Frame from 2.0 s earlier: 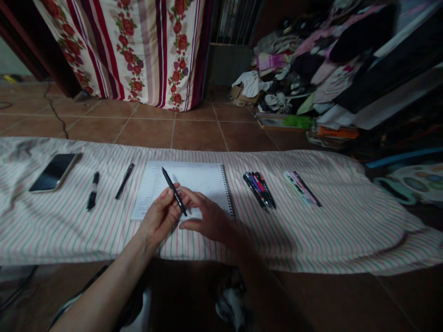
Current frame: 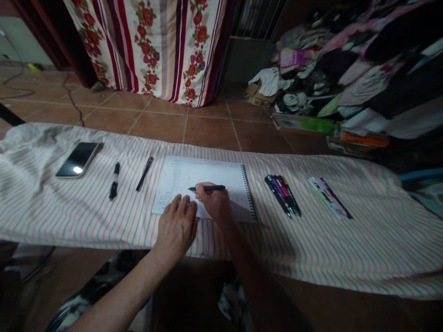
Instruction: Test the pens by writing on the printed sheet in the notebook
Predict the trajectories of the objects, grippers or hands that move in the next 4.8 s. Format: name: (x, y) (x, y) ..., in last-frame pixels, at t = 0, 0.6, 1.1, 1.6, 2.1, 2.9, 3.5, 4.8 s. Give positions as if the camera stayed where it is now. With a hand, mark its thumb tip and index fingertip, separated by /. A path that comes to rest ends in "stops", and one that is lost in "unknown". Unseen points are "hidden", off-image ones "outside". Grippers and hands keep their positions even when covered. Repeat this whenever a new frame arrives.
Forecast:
black retractable pen: (208, 188) (221, 184) (255, 178) (284, 190) (304, 198) (294, 199) hidden (299, 197)
left hand: (194, 216)/(196, 203) (194, 216)/(196, 205) (195, 217)/(196, 206) (195, 216)/(196, 207) (194, 216)/(195, 208) (195, 216)/(196, 207) (198, 216)/(196, 209) (141, 182)/(137, 178)
right hand: (198, 184)/(194, 189) (210, 178)/(208, 174) (243, 176)/(240, 170) unknown

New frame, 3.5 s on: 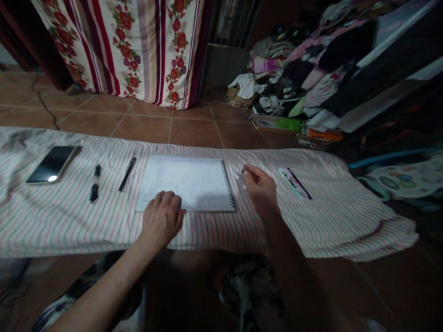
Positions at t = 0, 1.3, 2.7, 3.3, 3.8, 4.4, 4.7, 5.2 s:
slim black pen with silver tip: (127, 175) (125, 174) (160, 173) (188, 191) (190, 190) (182, 196) (175, 191) (179, 199)
black pen cap with silver clip: (133, 162) (131, 162) (147, 157) (187, 169) (185, 169) (176, 175) (170, 172) (185, 179)
left hand: (180, 209)/(179, 203) (122, 181)/(118, 179) (172, 184)/(172, 182) (193, 201)/(192, 206) (181, 185)/(182, 189) (182, 182)/(185, 188) (178, 181)/(178, 183) (187, 186)/(187, 191)
right hand: (250, 172)/(248, 166) (196, 186)/(189, 181) (187, 183)/(181, 183) (186, 181)/(181, 184) (188, 177)/(180, 186) (180, 181)/(174, 197) (185, 182)/(180, 195) (189, 179)/(186, 184)

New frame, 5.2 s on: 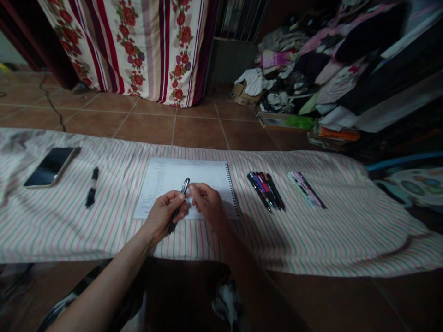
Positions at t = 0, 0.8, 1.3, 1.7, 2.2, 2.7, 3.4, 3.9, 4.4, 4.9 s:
slim black pen with silver tip: (179, 207) (180, 211) (183, 214) stops
black pen cap with silver clip: (186, 185) (189, 189) (190, 190) stops
left hand: (187, 194)/(187, 199) (192, 201)/(191, 206) (193, 201)/(192, 211) (193, 201)/(191, 211) (191, 202)/(192, 209) (194, 202)/(192, 212) stops
right hand: (190, 186)/(187, 190) (187, 188)/(188, 195) (188, 188)/(190, 196) (188, 188)/(190, 198) (189, 188)/(185, 192) (187, 190)/(189, 199) (187, 189)/(187, 187) (188, 191)/(190, 191) (192, 190)/(185, 186) (186, 193)/(187, 192)

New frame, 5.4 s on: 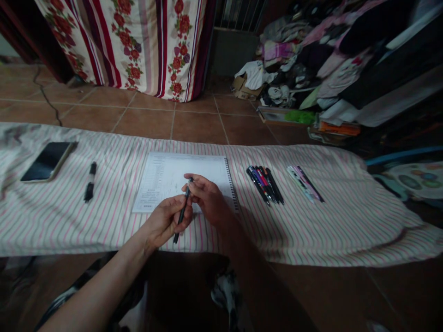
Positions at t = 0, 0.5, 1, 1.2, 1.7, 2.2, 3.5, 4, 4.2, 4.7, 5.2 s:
slim black pen with silver tip: (183, 212) (181, 210) (181, 207) (182, 210) (184, 211) (183, 212) (174, 203) (172, 198) (176, 195) (219, 174) (202, 182)
black pen cap with silver clip: (190, 184) (187, 185) (187, 184) (189, 185) (193, 185) (190, 188) (181, 189) (181, 195) (182, 198) (183, 204) (183, 208)
left hand: (190, 198)/(191, 204) (191, 196)/(190, 207) (191, 195)/(189, 205) (194, 196)/(191, 208) (194, 198)/(194, 205) (196, 198)/(193, 210) (171, 191)/(177, 190) (171, 187)/(176, 187) (170, 187)/(177, 183) (180, 196)/(182, 197) (182, 202)/(186, 203)
right hand: (188, 183)/(184, 177) (186, 185)/(185, 185) (185, 183)/(184, 185) (186, 185)/(187, 190) (192, 183)/(186, 184) (187, 186)/(191, 198) (179, 201)/(181, 203) (175, 205)/(169, 192) (174, 200)/(168, 189) (215, 171)/(209, 171) (196, 181)/(193, 182)

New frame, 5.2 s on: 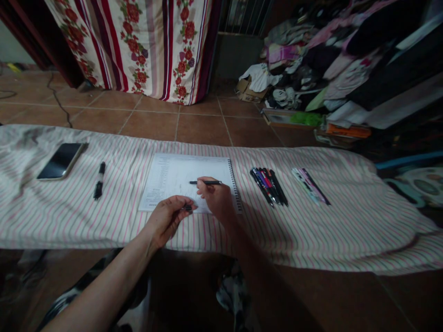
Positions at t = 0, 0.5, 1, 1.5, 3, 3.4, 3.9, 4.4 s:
slim black pen with silver tip: (206, 183) (212, 180) (198, 184) (197, 184) (196, 184) (195, 182) (195, 184) (178, 177)
black pen cap with silver clip: (188, 207) (189, 208) (191, 211) (190, 211) hidden (157, 182) stops
left hand: (186, 202)/(190, 202) (188, 201)/(191, 203) (192, 203)/(194, 207) (192, 203)/(194, 207) (176, 183)/(180, 178) (183, 176)/(187, 177) (183, 177)/(185, 176) (171, 172)/(173, 169)
right hand: (201, 181)/(197, 183) (206, 178)/(203, 180) (192, 184)/(188, 182) (192, 181)/(188, 181) (201, 188)/(191, 174) (196, 189)/(190, 172) (194, 183)/(186, 176) (190, 183)/(185, 183)

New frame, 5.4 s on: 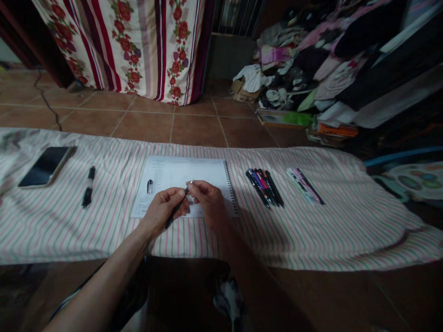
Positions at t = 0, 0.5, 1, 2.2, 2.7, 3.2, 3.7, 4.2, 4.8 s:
left hand: (190, 192)/(189, 199) (191, 196)/(188, 198) (187, 195)/(188, 198) (185, 197)/(188, 198) (182, 197)/(187, 198) stops
right hand: (189, 184)/(186, 186) (188, 185)/(188, 188) (188, 186)/(185, 185) (187, 185)/(189, 187) (187, 186)/(189, 187) (187, 185)/(189, 187) (188, 185)/(187, 184) (195, 181)/(192, 182) (200, 179)/(196, 180)

